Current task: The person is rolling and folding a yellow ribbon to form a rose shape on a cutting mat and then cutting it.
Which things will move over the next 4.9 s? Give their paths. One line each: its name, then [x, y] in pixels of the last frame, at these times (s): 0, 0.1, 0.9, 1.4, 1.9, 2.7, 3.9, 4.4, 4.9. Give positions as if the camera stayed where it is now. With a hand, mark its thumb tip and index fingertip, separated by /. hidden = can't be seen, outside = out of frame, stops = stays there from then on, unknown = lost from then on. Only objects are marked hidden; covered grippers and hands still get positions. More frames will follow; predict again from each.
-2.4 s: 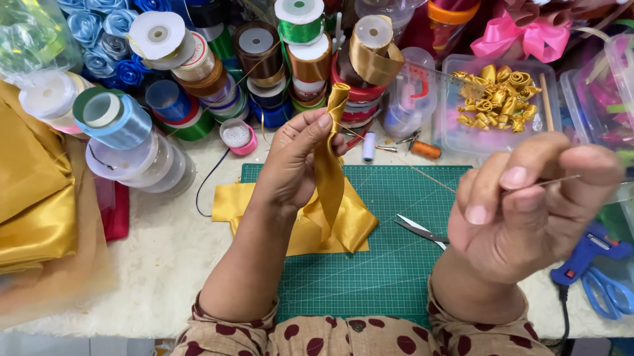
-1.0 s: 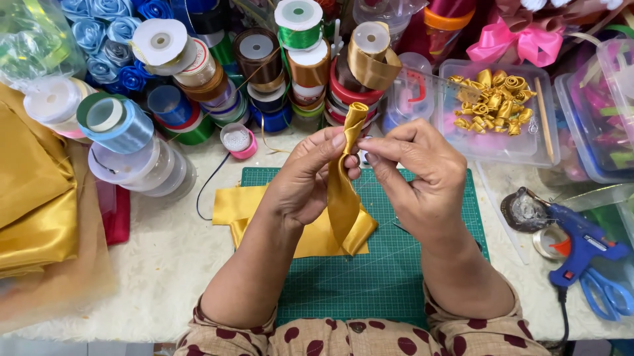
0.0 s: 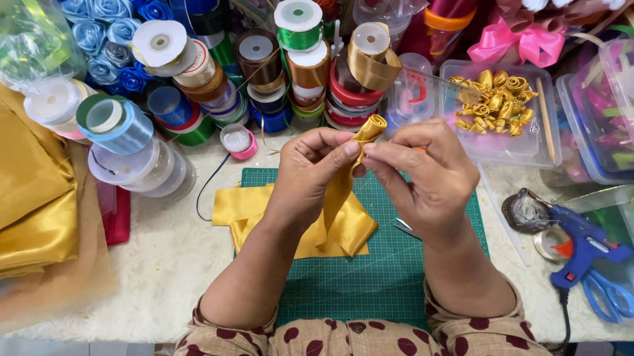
yellow satin ribbon with rolled rose end: [363, 142] [367, 137] [331, 123] [347, 136] [350, 137] [360, 140] [356, 126] [359, 127] [364, 129]
sewing needle with thread: [363, 143] [357, 147] [559, 244] [354, 145] [355, 146] [369, 146] [375, 148] [360, 141] [362, 141]
left hand: [356, 149]/[356, 143] [359, 150]/[359, 142] [326, 126]/[327, 121] [340, 137]/[344, 135] [343, 138]/[348, 136] [355, 143]/[355, 139] [347, 135]/[342, 127] [351, 139]/[341, 136] [354, 143]/[347, 138]
right hand: [367, 155]/[369, 146] [360, 153]/[362, 147] [620, 270]/[589, 250] [366, 150]/[361, 142] [368, 151]/[361, 140] [366, 153]/[374, 146] [381, 148]/[374, 144] [366, 143]/[365, 139] [368, 144]/[366, 144]

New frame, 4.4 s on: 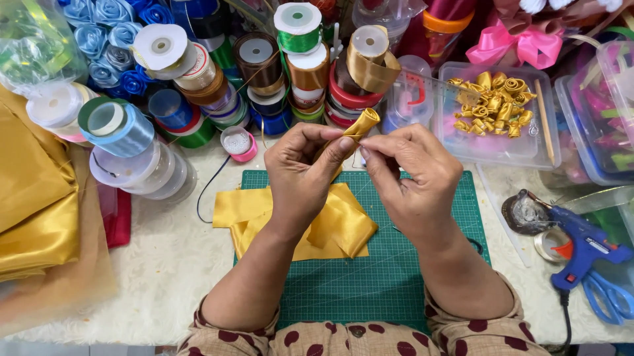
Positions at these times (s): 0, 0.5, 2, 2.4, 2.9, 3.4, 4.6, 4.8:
yellow satin ribbon with rolled rose end: [358, 130] [363, 132] [377, 185] [369, 165] [363, 152] [364, 149] [364, 143] [364, 148]
sewing needle with thread: [359, 143] [361, 144] [380, 152] [445, 99] [395, 120] hidden hidden hidden
left hand: [350, 141]/[340, 138] [353, 145]/[346, 141] [369, 188]/[364, 178] [362, 169]/[358, 163] [354, 156]/[348, 153] [360, 152]/[353, 147] stops
right hand: [365, 146]/[364, 141] [366, 146]/[365, 146] [398, 124]/[391, 133] [457, 100]/[451, 105] [396, 112]/[394, 116] [358, 166]/[352, 131] [361, 152]/[384, 109] [361, 157]/[376, 122]

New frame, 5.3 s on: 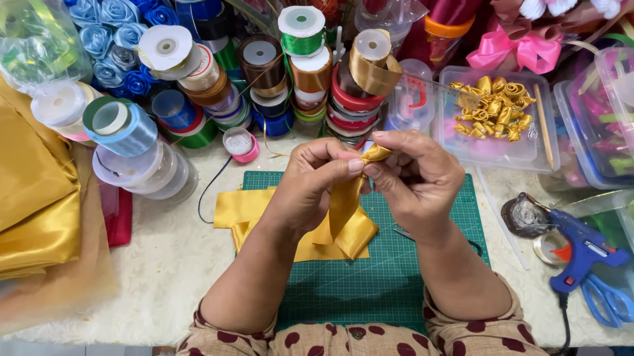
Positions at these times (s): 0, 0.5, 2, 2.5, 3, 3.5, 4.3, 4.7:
yellow satin ribbon with rolled rose end: [371, 156] [373, 150] [339, 118] [366, 161] [343, 121] [338, 119] [359, 124] [360, 133]
sewing needle with thread: hidden hidden [341, 137] [369, 154] [342, 146] [347, 148] [364, 133] [366, 139]
left hand: [361, 164]/[355, 162] [372, 172]/[362, 156] [332, 126]/[326, 119] [361, 159]/[366, 161] [331, 126]/[335, 125] [329, 126]/[325, 121] [351, 134]/[351, 126] [360, 138]/[361, 127]
right hand: [365, 162]/[375, 138] [373, 156]/[385, 129] [350, 140]/[337, 148] [377, 147]/[367, 152] [349, 154]/[339, 157] [350, 151]/[340, 160] [363, 125]/[356, 124] [373, 132]/[363, 130]

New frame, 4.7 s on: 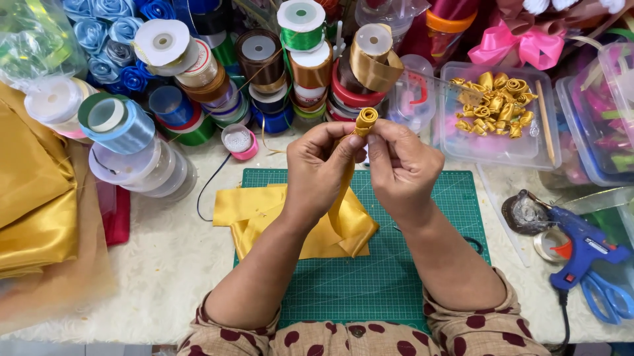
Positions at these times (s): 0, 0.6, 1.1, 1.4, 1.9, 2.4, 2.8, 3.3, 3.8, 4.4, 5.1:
yellow satin ribbon with rolled rose end: [362, 130] [346, 121] [364, 134] [358, 127] [323, 118] [354, 124] [357, 123] [360, 127] [361, 128] [368, 135] [377, 152]
sewing needle with thread: [368, 136] [355, 132] [366, 135] [373, 137] [384, 140] [386, 153] [363, 141] [363, 138] [362, 139] [366, 146] [372, 159]
left hand: [361, 135]/[363, 123] [343, 127]/[349, 123] [358, 139]/[358, 129] [353, 134]/[357, 130] [318, 122]/[323, 125] [348, 132]/[352, 136] [350, 135]/[354, 134] [355, 140]/[360, 133] [354, 142]/[358, 138] [364, 148]/[367, 141] [365, 166]/[369, 168]
right hand: [375, 128]/[364, 127] [369, 124]/[356, 129] [378, 135]/[383, 117] [384, 133]/[384, 103] [391, 137]/[384, 137] [421, 150]/[431, 148] [370, 142]/[368, 139] [373, 142]/[366, 135] [374, 144]/[367, 137] [367, 146]/[373, 142] [366, 161]/[379, 133]

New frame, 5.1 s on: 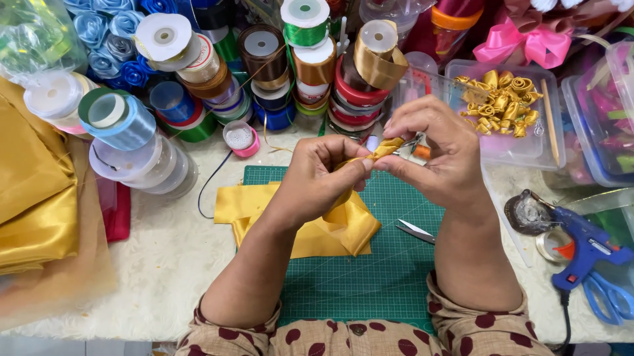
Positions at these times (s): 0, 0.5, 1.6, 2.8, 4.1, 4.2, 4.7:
yellow satin ribbon with rolled rose end: [381, 150] [361, 165] [354, 122] [363, 129] [378, 124] [380, 126] [370, 131]
sewing needle with thread: [376, 158] [377, 149] [356, 137] [367, 142] hidden hidden [383, 151]
left hand: [369, 165]/[373, 166] [372, 164]/[376, 159] [348, 138]/[353, 129] [359, 143]/[362, 136] [358, 143]/[363, 141] [363, 146]/[368, 146] [358, 143]/[361, 135]
right hand: [370, 160]/[384, 132] [380, 138]/[378, 150] [369, 137]/[361, 131] [369, 139]/[377, 146] [368, 133]/[369, 136] [367, 134]/[372, 138] [403, 145]/[400, 154]

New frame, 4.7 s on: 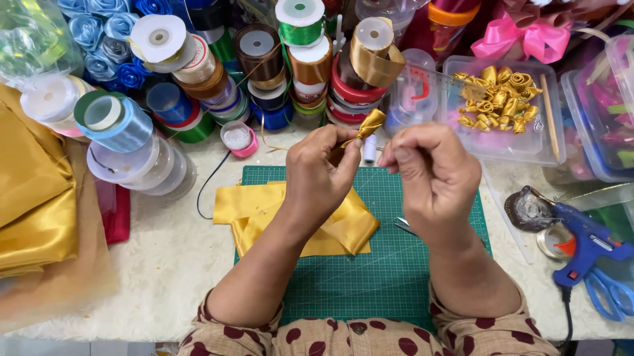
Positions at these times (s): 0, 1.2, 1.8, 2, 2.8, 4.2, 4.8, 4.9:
yellow satin ribbon with rolled rose end: [367, 129] [355, 120] [365, 129] [357, 122] [377, 133] [359, 117] [362, 122] [365, 123]
sewing needle with thread: [379, 149] [358, 133] [365, 143] [366, 139] [380, 145] [362, 129] [364, 132] [366, 133]
left hand: [355, 141]/[357, 134] [352, 135]/[355, 128] [359, 145]/[362, 138] [350, 137]/[352, 133] [368, 145]/[367, 144] [357, 134]/[357, 125] stops
right hand: [399, 143]/[396, 152] [367, 131]/[359, 130] [363, 143]/[374, 134] [368, 137]/[371, 146] [385, 140]/[383, 140] [364, 130]/[368, 123] stops

